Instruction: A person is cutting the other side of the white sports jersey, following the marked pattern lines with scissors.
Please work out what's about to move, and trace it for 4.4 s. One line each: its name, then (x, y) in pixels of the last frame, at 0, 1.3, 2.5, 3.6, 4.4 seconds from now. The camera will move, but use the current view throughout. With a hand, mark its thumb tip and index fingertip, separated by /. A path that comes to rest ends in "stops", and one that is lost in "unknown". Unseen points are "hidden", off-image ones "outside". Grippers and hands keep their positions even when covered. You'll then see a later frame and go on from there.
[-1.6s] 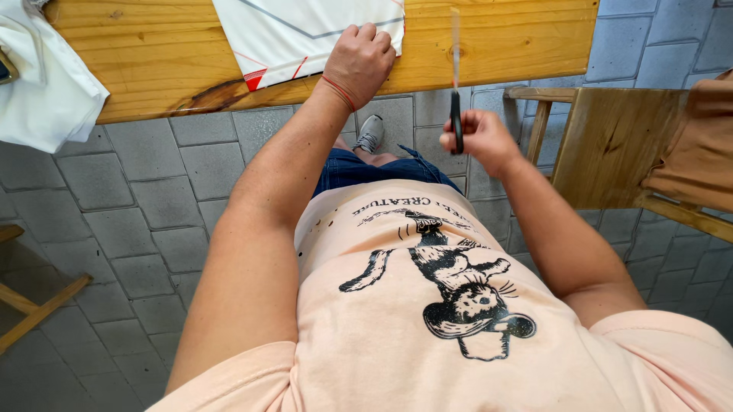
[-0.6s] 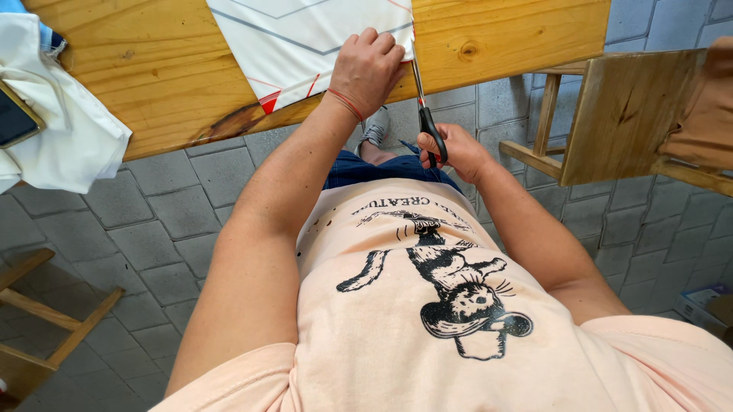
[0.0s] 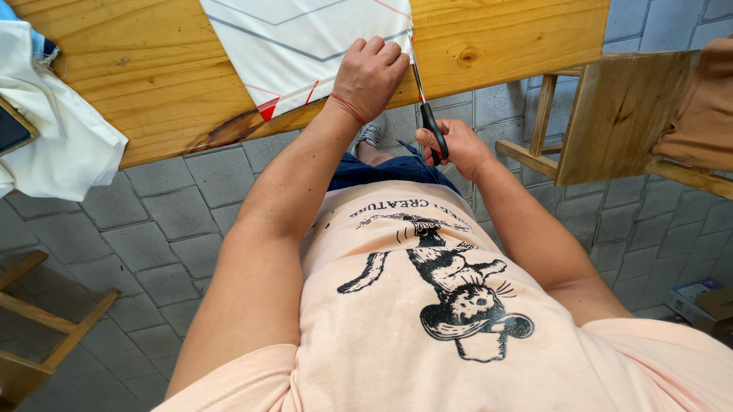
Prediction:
black-handled scissors: (423, 100) (426, 95) (426, 90) (429, 86) (430, 83)
left hand: (398, 57)/(396, 69) (400, 54)/(405, 55) (409, 52)/(408, 50) stops
right hand: (416, 132)/(426, 142) (412, 127)/(433, 139) (411, 122)/(435, 131) (413, 120)/(446, 127) (413, 117)/(451, 125)

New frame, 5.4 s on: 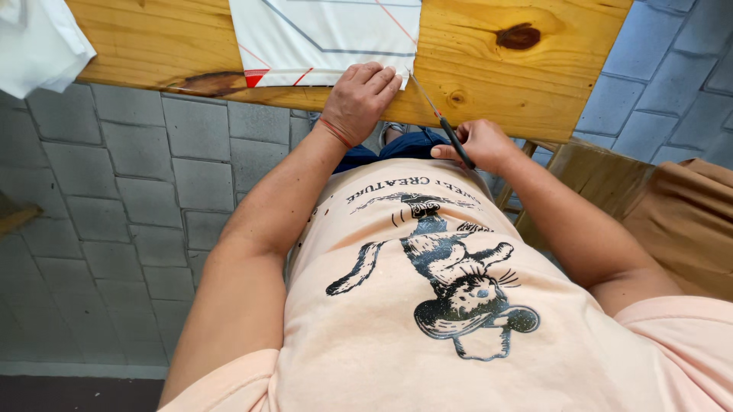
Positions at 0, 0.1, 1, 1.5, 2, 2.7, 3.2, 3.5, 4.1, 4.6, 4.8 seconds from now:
black-handled scissors: (439, 116) (434, 119) (406, 117) (406, 117) (409, 115) (409, 121) (406, 134) (405, 149) (396, 140) (398, 131) (400, 129)
white jersey with grey and red lines: (325, 37) (323, 38) (314, 24) stops
left hand: (391, 89)/(400, 76) (393, 88)/(401, 77) (390, 89)/(397, 88) (392, 111)/(400, 92) (383, 122)/(402, 94) (386, 121)/(397, 97) (382, 79)/(391, 78) (383, 75)/(387, 79) (393, 88)/(392, 79) (384, 75)/(385, 81) (386, 74)/(387, 82)
right hand: (430, 152)/(463, 157) (425, 155)/(457, 160) (380, 143)/(407, 166) (383, 140)/(405, 161) (390, 138)/(399, 160) (380, 147)/(415, 168) (386, 162)/(400, 176) (383, 180)/(401, 192) (375, 163)/(385, 175) (375, 156)/(388, 170) (376, 154)/(390, 171)

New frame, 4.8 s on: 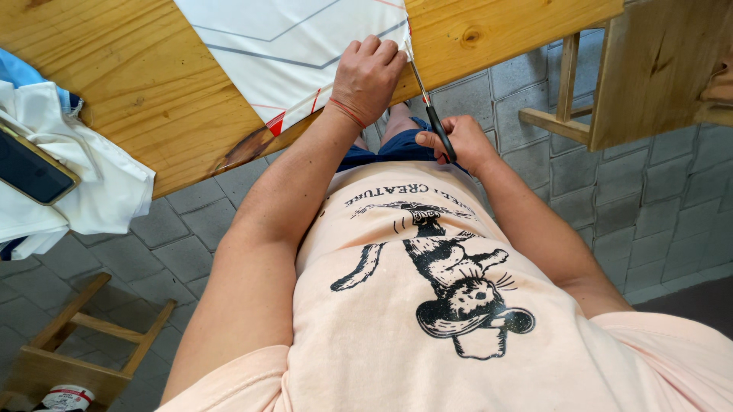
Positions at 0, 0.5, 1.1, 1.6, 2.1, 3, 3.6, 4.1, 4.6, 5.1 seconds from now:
black-handled scissors: (427, 101) (427, 103) (428, 102) (428, 101) (425, 93) (423, 86) (423, 84) stops
left hand: (391, 57)/(395, 64) (417, 81)/(404, 90) (384, 61)/(388, 76) (401, 44)/(403, 67) (403, 47)/(405, 66) (407, 48)/(408, 63) (405, 49)/(405, 63) stops
right hand: (415, 137)/(436, 146) (416, 136)/(438, 149) (420, 137)/(436, 149) (417, 138)/(442, 148) (413, 131)/(435, 137) (410, 123)/(432, 129) (413, 120)/(439, 124) (408, 114)/(432, 123) (407, 114)/(439, 127) (408, 115)/(437, 129)

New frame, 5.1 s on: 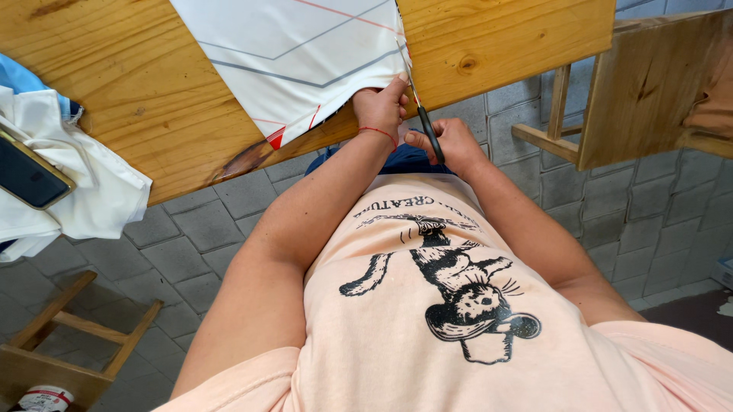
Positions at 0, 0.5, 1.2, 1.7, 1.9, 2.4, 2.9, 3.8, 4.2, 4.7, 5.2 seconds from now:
black-handled scissors: (418, 103) (417, 101) (418, 101) (416, 92) (417, 91) (417, 93) (416, 82) (417, 87) (416, 87) (415, 86) (416, 81)
right hand: (404, 137)/(432, 151) (403, 133)/(437, 148) (403, 134)/(441, 149) (402, 127)/(430, 144) (403, 126)/(434, 144) (402, 121)/(429, 146) (401, 116)/(428, 134) (402, 119)/(429, 140) (403, 117)/(430, 141) (400, 118)/(424, 137) (401, 112)/(425, 132)

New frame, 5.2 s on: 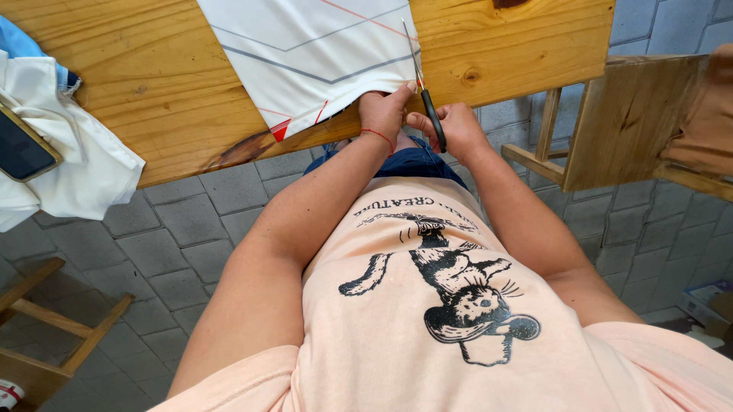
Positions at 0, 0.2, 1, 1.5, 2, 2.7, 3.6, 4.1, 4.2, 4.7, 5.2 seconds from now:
black-handled scissors: (423, 86) (423, 87) (422, 78) (422, 79) (420, 71) (420, 70) (420, 63) (418, 53) (419, 54) (419, 53) (417, 45)
right hand: (406, 114)/(427, 136) (406, 114)/(430, 138) (404, 106)/(426, 129) (405, 106)/(429, 132) (402, 100)/(423, 123) (405, 99)/(425, 123) (403, 91)/(428, 118) (402, 81)/(422, 106) (403, 82)/(424, 107) (403, 82)/(429, 109) (400, 76)/(422, 100)

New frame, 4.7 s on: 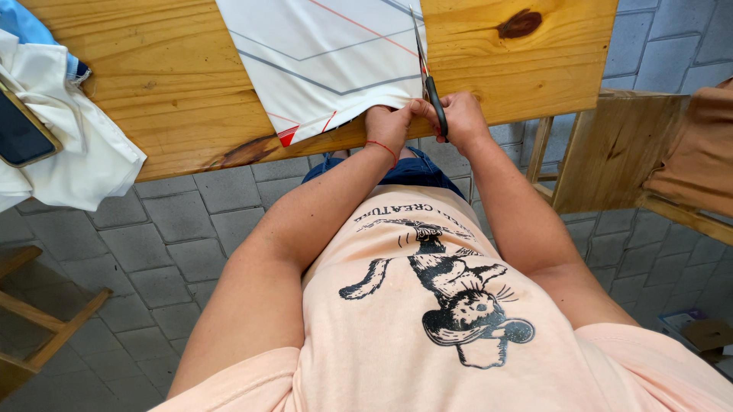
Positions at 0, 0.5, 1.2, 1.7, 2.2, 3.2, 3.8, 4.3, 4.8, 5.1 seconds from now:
black-handled scissors: (426, 72) (424, 65) (424, 65) (423, 58) (423, 56) (423, 47) stops
left hand: (424, 106)/(410, 98) (422, 99)/(409, 94) (420, 98)/(412, 96) (419, 95)/(416, 97) (422, 97)/(413, 93) (427, 100)/(412, 96) (421, 101)/(416, 93) (422, 100)/(415, 89) (391, 70)/(387, 80) (394, 74)/(405, 9)
right hand: (409, 98)/(432, 125) (406, 92)/(426, 116) (406, 92)/(427, 119) (406, 84)/(422, 110) (406, 84)/(428, 111) (404, 74)/(429, 101) (404, 74)/(425, 92) stops

